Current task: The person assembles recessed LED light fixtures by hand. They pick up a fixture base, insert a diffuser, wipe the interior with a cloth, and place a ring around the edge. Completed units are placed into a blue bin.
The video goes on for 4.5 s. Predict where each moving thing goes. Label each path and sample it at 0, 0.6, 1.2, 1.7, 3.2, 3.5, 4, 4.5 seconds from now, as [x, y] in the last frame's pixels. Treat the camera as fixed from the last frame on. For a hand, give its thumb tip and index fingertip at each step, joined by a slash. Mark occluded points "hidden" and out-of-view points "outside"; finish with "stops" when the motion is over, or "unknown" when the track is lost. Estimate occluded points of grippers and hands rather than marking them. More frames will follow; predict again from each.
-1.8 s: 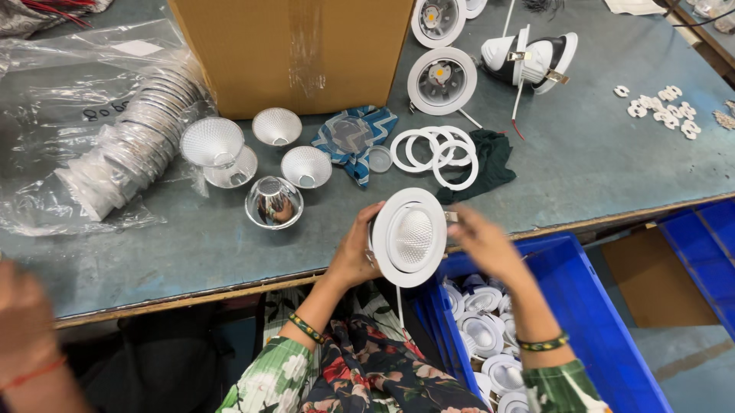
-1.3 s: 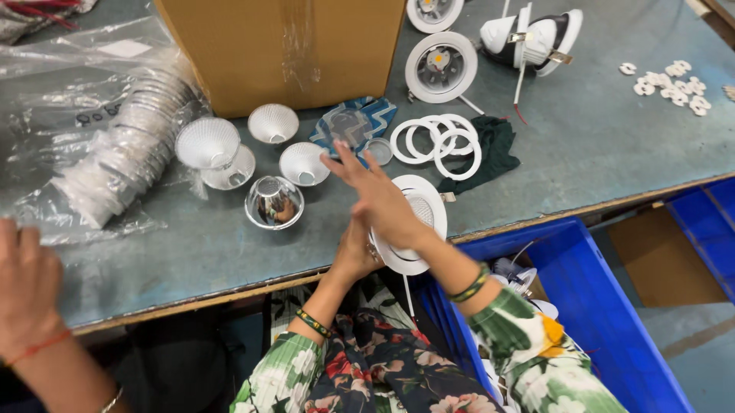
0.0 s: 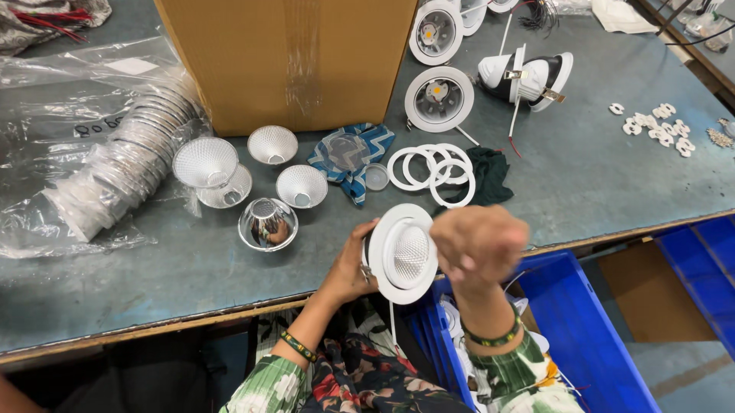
white round LED downlight fixture: [402, 254] [400, 257] [388, 271] [388, 255] stops
white plastic retaining ring: [408, 254] [406, 257] [400, 271] [392, 253] [398, 254] stops
left hand: [389, 284]/[375, 225] [389, 283]/[372, 224] [389, 294]/[374, 242] [386, 279]/[357, 228] stops
right hand: [455, 225]/[435, 250] [466, 234]/[458, 208] [387, 282]/[431, 217] [358, 272]/[378, 196] [377, 288]/[402, 215] [385, 291]/[405, 222] [386, 288]/[404, 220] [380, 291]/[400, 218]

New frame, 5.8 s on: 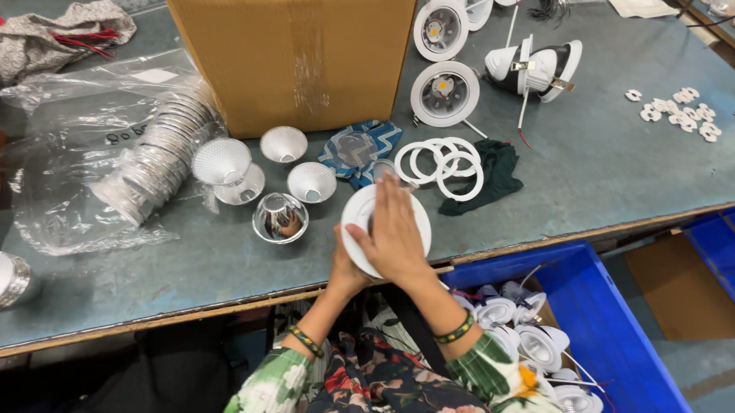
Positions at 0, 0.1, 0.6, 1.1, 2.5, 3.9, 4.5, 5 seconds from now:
white round LED downlight fixture: [385, 231] [383, 229] [383, 225] [401, 254] [406, 325] [401, 388] [409, 289] [408, 230]
white plastic retaining ring: [387, 228] [385, 227] [384, 222] [406, 254] [410, 326] [412, 391] [419, 287] [414, 228]
left hand: [391, 257]/[353, 219] [389, 254]/[352, 218] [392, 259]/[351, 211] [396, 270]/[372, 228] [390, 341]/[380, 277] outside/[378, 339] [407, 302]/[375, 256] [415, 267]/[378, 218]
right hand: [360, 221]/[398, 167] [345, 225]/[376, 175] [463, 218]/[448, 205] [447, 221]/[421, 213] [447, 298]/[453, 268] [424, 374]/[428, 338] [407, 294]/[427, 237] [390, 226]/[401, 186]

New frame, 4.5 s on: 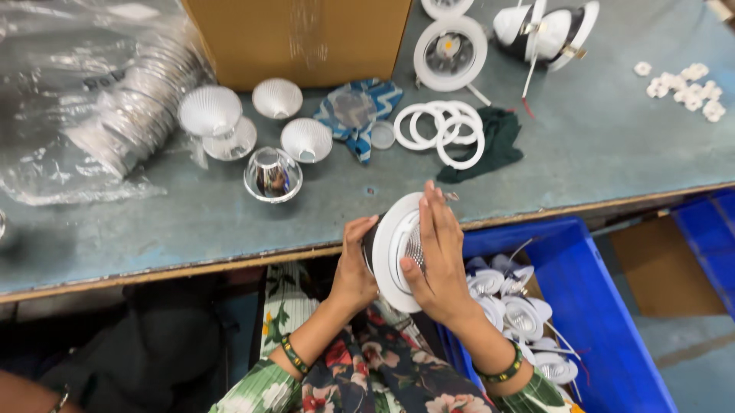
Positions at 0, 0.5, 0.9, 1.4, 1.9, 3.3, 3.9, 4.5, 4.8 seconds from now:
white round LED downlight fixture: [402, 252] [403, 196] [410, 194] [408, 202] [413, 195] [423, 208] [423, 210] [428, 217] [423, 219]
white plastic retaining ring: [412, 251] [409, 194] [416, 192] [411, 200] [420, 193] [426, 207] [426, 209] [434, 218] [437, 219]
left hand: [399, 267]/[369, 219] [408, 234]/[373, 182] [371, 200]/[375, 171] [383, 171]/[396, 165] [374, 213]/[355, 173] [419, 239]/[399, 177] [419, 239]/[398, 176] [418, 242]/[401, 187] [420, 249]/[404, 191]
right hand: [401, 256]/[424, 199] [386, 190]/[398, 149] [397, 190]/[403, 150] [410, 186]/[414, 153] [412, 185]/[434, 155] [378, 123]/[389, 59] [370, 132]/[387, 74] [439, 196]/[462, 156] [423, 234]/[450, 178]

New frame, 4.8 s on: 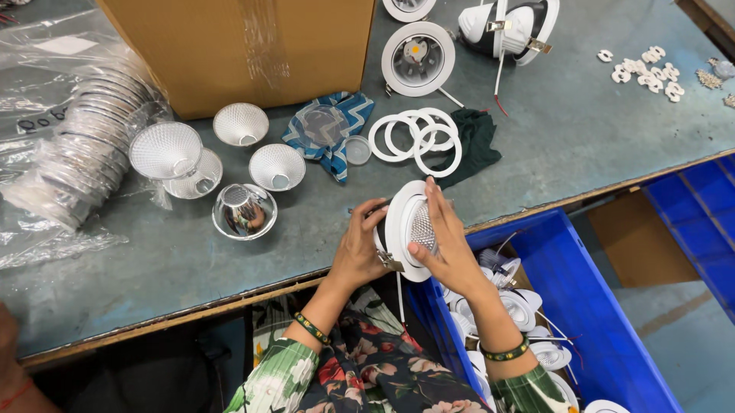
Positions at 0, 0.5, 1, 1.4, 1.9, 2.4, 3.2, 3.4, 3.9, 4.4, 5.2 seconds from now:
white round LED downlight fixture: [407, 232] [405, 234] [410, 240] [406, 238] [405, 218] [418, 203] [393, 221] [385, 218] [373, 211] [366, 199] [364, 200]
white plastic retaining ring: [420, 231] [419, 231] [423, 240] [420, 238] [414, 215] [426, 198] [399, 219] [392, 216] [376, 207] [368, 196] [366, 196]
left hand: [407, 261]/[384, 206] [407, 261]/[385, 205] [404, 266]/[390, 220] [404, 265]/[383, 218] [407, 248]/[376, 192] [416, 241]/[383, 185] [392, 254]/[358, 197] [388, 256]/[355, 192] [386, 250]/[345, 189] [361, 233]/[356, 198] [354, 236]/[349, 193]
right hand: [408, 249]/[429, 187] [399, 262]/[418, 191] [409, 265]/[433, 202] [402, 273]/[428, 203] [397, 239]/[423, 184] [411, 216]/[435, 169] [391, 246]/[412, 186] [384, 256]/[410, 192] [374, 249]/[404, 202] [379, 199]/[386, 142] [409, 174]/[386, 176]

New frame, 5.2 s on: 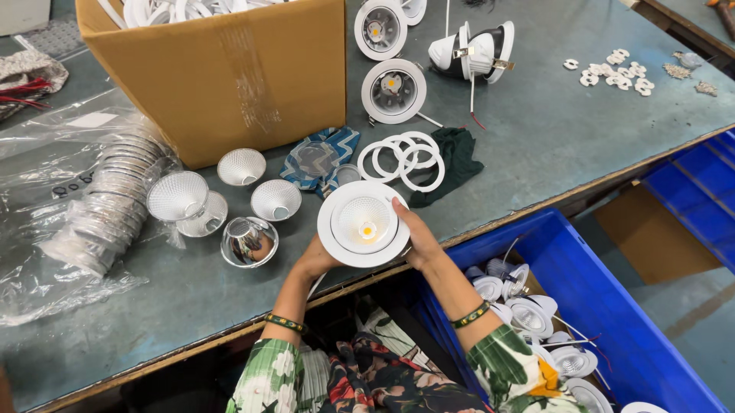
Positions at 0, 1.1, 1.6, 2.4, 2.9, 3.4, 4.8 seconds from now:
white round LED downlight fixture: [363, 224] [358, 237] [353, 235] [357, 228] [351, 227] [332, 225] [344, 291]
white plastic retaining ring: [364, 220] [358, 234] [353, 231] [356, 226] [351, 225] [328, 219] [342, 291]
left hand: [357, 259]/[349, 220] [320, 220]/[323, 213] [405, 208]/[361, 169] [395, 186]/[345, 147] [348, 205]/[312, 174] [297, 222]/[306, 214] [305, 275]/[312, 262]
right hand: [401, 194]/[380, 199] [398, 214]/[375, 212] [409, 209]/[374, 205] [410, 210]/[376, 206] [399, 211]/[371, 206] [364, 219]/[357, 205] [374, 296]/[371, 255]

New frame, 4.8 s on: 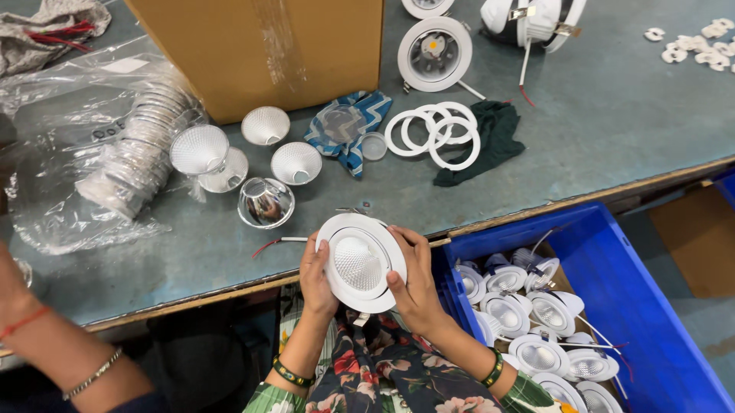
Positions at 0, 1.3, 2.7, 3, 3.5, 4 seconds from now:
white round LED downlight fixture: [361, 263] [362, 238] [365, 229] [382, 218] [398, 184] [485, 135]
white plastic retaining ring: [358, 263] [360, 238] [351, 230] [328, 205] [290, 264] [328, 288]
left hand: [324, 242]/[333, 229] [381, 270]/[367, 204] [339, 205]/[339, 197] [315, 186]/[319, 175] [275, 244]/[280, 235] [306, 267]/[311, 259]
right hand: [389, 273]/[391, 230] [401, 210]/[380, 205] [401, 197]/[384, 199] [428, 186]/[402, 191] [441, 161]/[422, 164] [528, 113]/[506, 118]

